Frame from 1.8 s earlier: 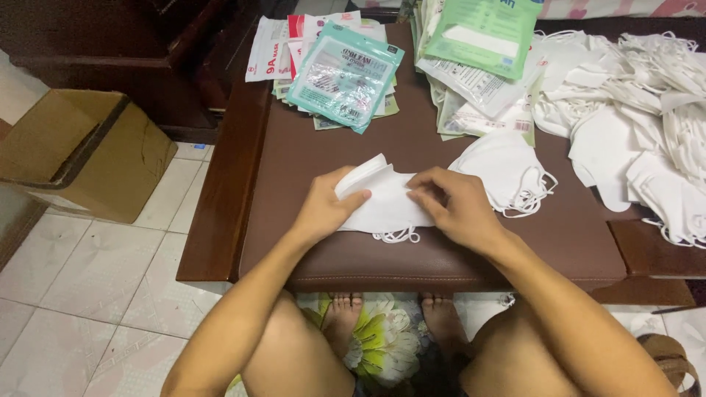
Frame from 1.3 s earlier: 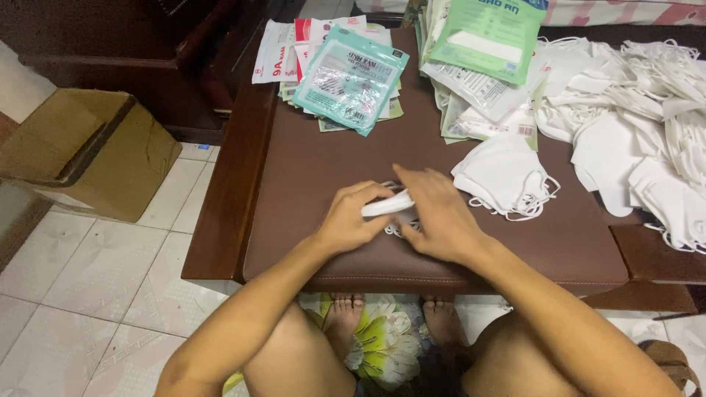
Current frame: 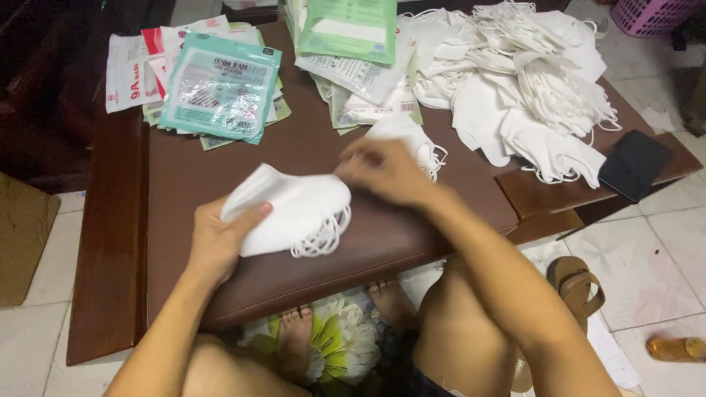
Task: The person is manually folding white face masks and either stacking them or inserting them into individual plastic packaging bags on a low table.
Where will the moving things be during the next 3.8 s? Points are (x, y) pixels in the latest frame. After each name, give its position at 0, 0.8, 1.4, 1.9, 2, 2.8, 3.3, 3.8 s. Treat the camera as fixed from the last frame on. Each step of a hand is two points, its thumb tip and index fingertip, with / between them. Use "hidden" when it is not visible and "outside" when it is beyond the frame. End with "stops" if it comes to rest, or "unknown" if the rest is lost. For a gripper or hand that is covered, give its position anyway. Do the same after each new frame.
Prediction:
stack of folded white masks: (289, 210) (272, 203) (271, 206) (276, 201) (279, 201) (293, 211) (291, 208) (295, 218)
white folded face mask: (479, 119) (485, 100) (485, 105) (506, 86) (467, 84) (292, 223) hidden hidden
left hand: (269, 206)/(262, 213) (257, 202)/(253, 200) (254, 202)/(252, 205) (254, 206)/(254, 194) (256, 207)/(257, 194) (288, 211)/(284, 206) (284, 219)/(288, 201) (286, 223)/(281, 220)
right hand: (342, 177)/(344, 160) (490, 130)/(497, 122) (501, 123)/(502, 119) (516, 88)/(524, 72) (488, 92)/(494, 72) (307, 209)/(307, 197) (309, 219)/(306, 192) (323, 227)/(327, 207)

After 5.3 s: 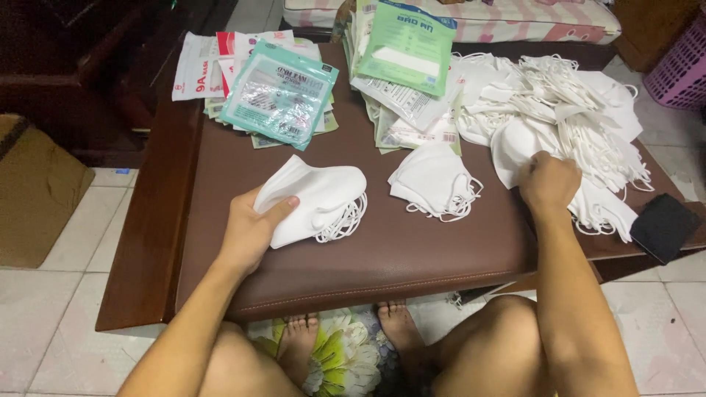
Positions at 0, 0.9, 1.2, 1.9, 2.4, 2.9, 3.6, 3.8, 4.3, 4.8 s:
stack of folded white masks: (312, 200) (317, 202) (299, 200) (314, 197) (316, 199) (330, 212) (323, 210) (324, 218) (332, 218) (336, 225)
white folded face mask: (518, 149) (496, 123) (337, 221) (338, 203) (327, 227) (338, 220) hidden hidden hidden hidden
left hand: (296, 201)/(292, 190) (297, 207)/(298, 200) (311, 207)/(306, 197) (304, 203)/(308, 184) (312, 207)/(317, 190) (310, 195)/(320, 202) (327, 223)/(331, 203) (324, 221)/(325, 203) (316, 203)/(316, 201) (328, 221)/(331, 207)
right hand: (532, 166)/(536, 164) (516, 142)/(514, 122) (367, 216)/(363, 213) (368, 198)/(354, 193) (357, 215)/(347, 215) (354, 204)/(354, 205) (334, 226)/(331, 182) (333, 228)/(348, 210) (351, 226)/(355, 221) (332, 232)/(343, 213)

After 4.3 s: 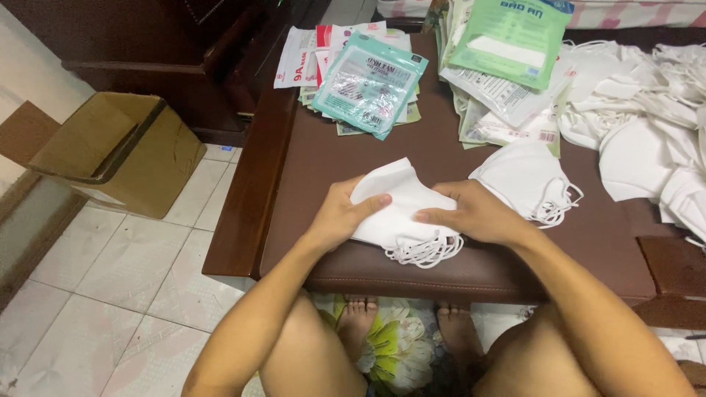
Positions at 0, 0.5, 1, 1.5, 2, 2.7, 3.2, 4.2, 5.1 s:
stack of folded white masks: (404, 210) (407, 216) (431, 204) (496, 206) (520, 168) (504, 159) (440, 177) (430, 178) (430, 181)
teal plastic mask bag: (371, 84) (371, 84) (371, 84) (371, 84) (365, 77) (358, 176) (345, 180) (379, 130) (405, 129)
left hand: (389, 193)/(389, 191) (399, 212)/(404, 198) (418, 199)/(423, 187) (486, 188)/(494, 175) (392, 113)/(387, 95) (384, 193)/(372, 177) (377, 202)/(370, 187) (368, 174)/(374, 160) (394, 185)/(401, 166)
right hand: (422, 219)/(427, 215) (403, 223)/(416, 206) (442, 215)/(453, 214) (503, 214)/(499, 198) (528, 176)/(527, 188) (515, 170)/(520, 176) (448, 177)/(452, 184) (438, 178)/(440, 186) (419, 175)/(427, 179)

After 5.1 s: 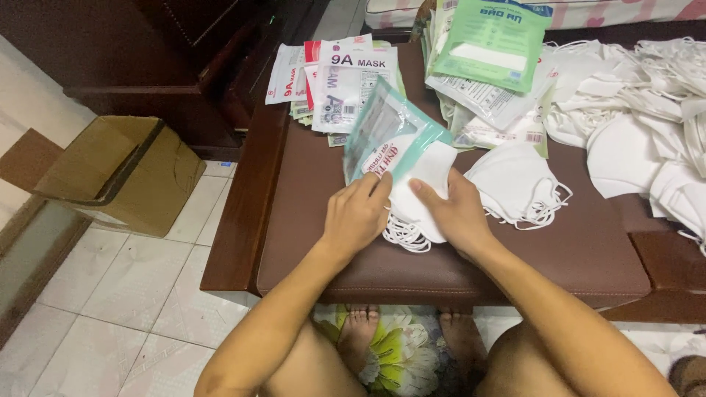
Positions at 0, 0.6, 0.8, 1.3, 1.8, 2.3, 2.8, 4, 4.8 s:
stack of folded white masks: (419, 187) (415, 182) (414, 185) (426, 166) (418, 169) (413, 175) (399, 188) (405, 188) (396, 178)
teal plastic mask bag: (392, 138) (394, 133) (400, 139) (422, 139) (418, 165) (419, 175) (395, 184) (411, 185) (401, 176)
left hand: (385, 193)/(390, 174) (399, 198)/(410, 189) (401, 198)/(412, 190) (414, 209)/(424, 198) (413, 201)/(422, 189) (374, 164)/(339, 140) (349, 167)/(353, 181) (383, 211)/(373, 187) (373, 207)/(361, 180)
right hand: (407, 182)/(417, 186) (420, 178)/(430, 186) (425, 175)/(419, 192) (446, 168)/(445, 161) (425, 201)/(419, 182) (429, 197)/(426, 187) (427, 200)/(428, 199) (424, 195)/(421, 192) (430, 188)/(427, 184)

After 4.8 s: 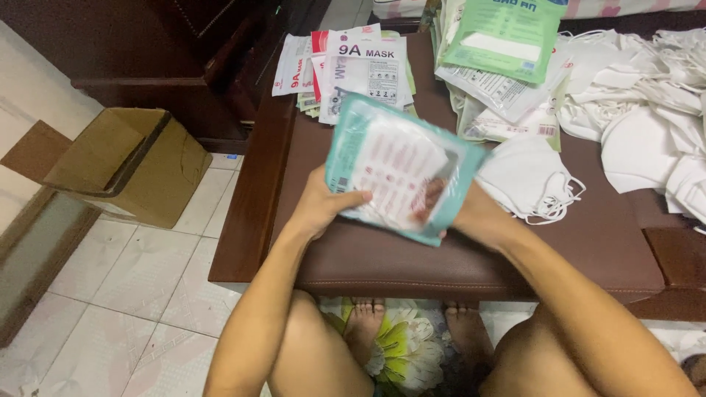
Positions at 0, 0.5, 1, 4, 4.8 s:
stack of folded white masks: (399, 171) (395, 141) (418, 218) (513, 60) (558, 181)
teal plastic mask bag: (404, 169) (398, 129) (411, 211) (485, 44) (528, 163)
left hand: (375, 200)/(363, 173) (359, 179)/(347, 152) (375, 179)/(375, 179) unknown
right hand: (434, 181)/(431, 177) (473, 150)/(472, 147) (446, 167)/(450, 162) (542, 40)/(572, 35) (569, 168)/(633, 136)

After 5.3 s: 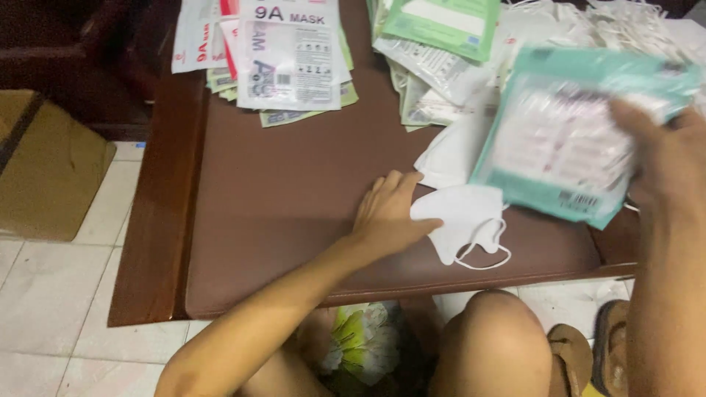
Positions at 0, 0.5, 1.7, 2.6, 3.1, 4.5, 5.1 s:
teal plastic mask bag: (579, 135) outside outside stops
small white face mask: (461, 219) (435, 213) (363, 149) (340, 169) (337, 194) (309, 165) (312, 169)
white folded face mask: hidden hidden hidden hidden (465, 201) (443, 176) (463, 187)
left hand: (433, 227)/(419, 179) (400, 216)/(404, 212) (332, 157)/(333, 151) (291, 202)/(307, 171) (320, 207)/(322, 191) (274, 177)/(289, 170) (277, 177)/(291, 171)
right hand: (620, 113)/(627, 100) outside (472, 155)/(497, 142) (415, 210)/(419, 151) (353, 213)/(356, 206) (480, 157)/(478, 160) (491, 168)/(497, 165)

